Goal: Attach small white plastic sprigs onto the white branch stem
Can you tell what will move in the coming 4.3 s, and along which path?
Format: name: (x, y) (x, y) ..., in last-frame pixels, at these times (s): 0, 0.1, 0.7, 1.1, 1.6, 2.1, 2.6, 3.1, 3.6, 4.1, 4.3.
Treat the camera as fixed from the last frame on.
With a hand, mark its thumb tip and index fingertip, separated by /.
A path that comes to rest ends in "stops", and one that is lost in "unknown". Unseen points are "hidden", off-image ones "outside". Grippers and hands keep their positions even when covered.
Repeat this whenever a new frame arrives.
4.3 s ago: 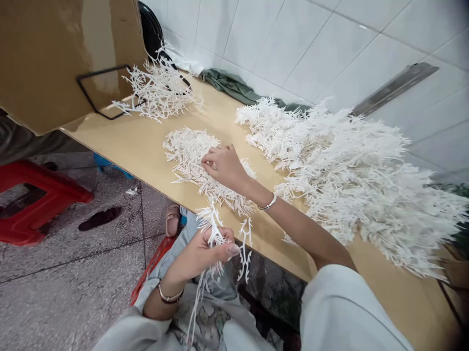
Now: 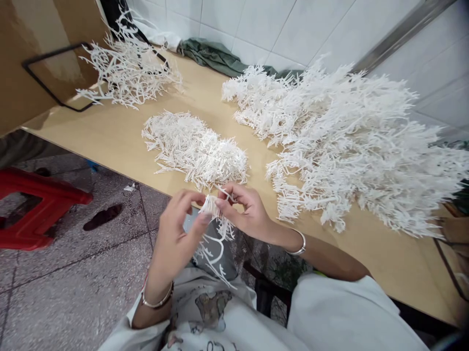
white plastic branch stem: (216, 239) (217, 240) (220, 232) (221, 239) (247, 254) (250, 256) (243, 243) (230, 231) (228, 230) (232, 224) (227, 221)
right hand: (216, 203)/(221, 206) (216, 205)/(222, 207) (218, 200)/(224, 206) (218, 203)/(228, 211) (228, 209)/(231, 219) (239, 202)/(247, 215) (236, 190)/(242, 203) (235, 181)/(237, 191) (234, 181)/(236, 188) (233, 184)/(241, 187) (228, 187)/(234, 203)

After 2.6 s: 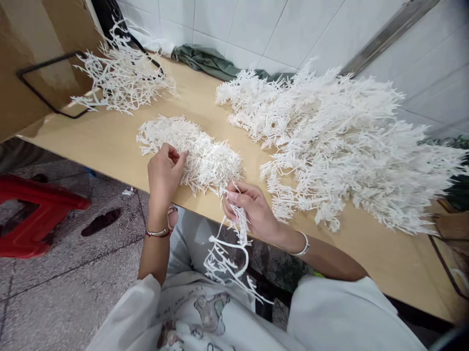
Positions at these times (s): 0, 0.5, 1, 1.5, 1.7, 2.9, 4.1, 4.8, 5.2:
white plastic branch stem: (233, 246) (222, 233) (220, 232) (224, 226) (219, 223) (228, 247) (214, 201) (214, 222) (214, 234)
left hand: (187, 153)/(179, 159) (186, 161)/(194, 167) (236, 213)/(227, 201) (223, 198)/(227, 209) (216, 194)/(211, 211) (198, 190)/(192, 215) (193, 154)/(192, 155) (219, 238)/(218, 229) (231, 260)/(222, 219)
right hand: (226, 193)/(233, 205) (225, 184)/(228, 194) (225, 184)/(227, 191) (224, 187)/(232, 190) (219, 190)/(225, 205) (240, 195)/(245, 220) (243, 174)/(235, 187) (231, 192)/(218, 202) (217, 201)/(216, 212)

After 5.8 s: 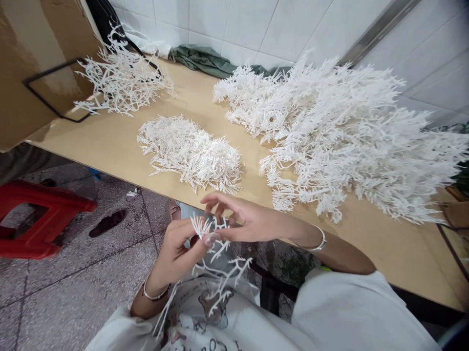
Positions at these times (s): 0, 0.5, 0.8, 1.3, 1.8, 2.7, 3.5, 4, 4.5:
white plastic branch stem: (209, 261) (209, 257) (215, 261) (219, 261) (211, 253) (214, 246) (217, 237) (215, 236) (210, 227)
left hand: (211, 234)/(202, 250) (209, 227)/(206, 213) (218, 229)/(214, 211) (217, 225)/(210, 232) (206, 219)/(198, 245) (197, 218)/(195, 237) (197, 167)/(200, 171) (208, 159)/(192, 167) (194, 170)/(212, 185)
right hand: (212, 236)/(202, 212) (215, 234)/(215, 239) (218, 220)/(220, 230) (216, 217)/(227, 229) (212, 223)/(221, 232) (225, 216)/(234, 232) (231, 198)/(247, 209) (230, 192)/(245, 203) (228, 184)/(236, 201)

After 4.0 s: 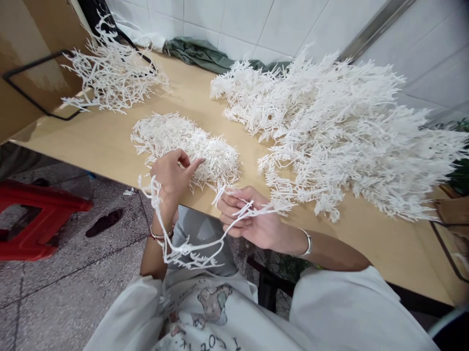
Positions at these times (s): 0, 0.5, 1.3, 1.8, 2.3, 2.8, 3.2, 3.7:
white plastic branch stem: (213, 242) (207, 233) (201, 243) (202, 247) (203, 245) (204, 245) (204, 245) (243, 234)
left hand: (204, 159)/(189, 168) (189, 174)/(209, 188) (213, 214)/(209, 204) (210, 218)/(215, 215) (208, 231)/(203, 240) (193, 209)/(199, 222) (207, 218)/(210, 227) (170, 229)/(172, 247)
right hand: (227, 195)/(243, 207) (225, 187)/(233, 205) (212, 196)/(217, 214) (212, 202)/(219, 216) (210, 211)/(233, 221) (217, 207)/(230, 222) (214, 207)/(233, 218) (349, 144)/(344, 176)

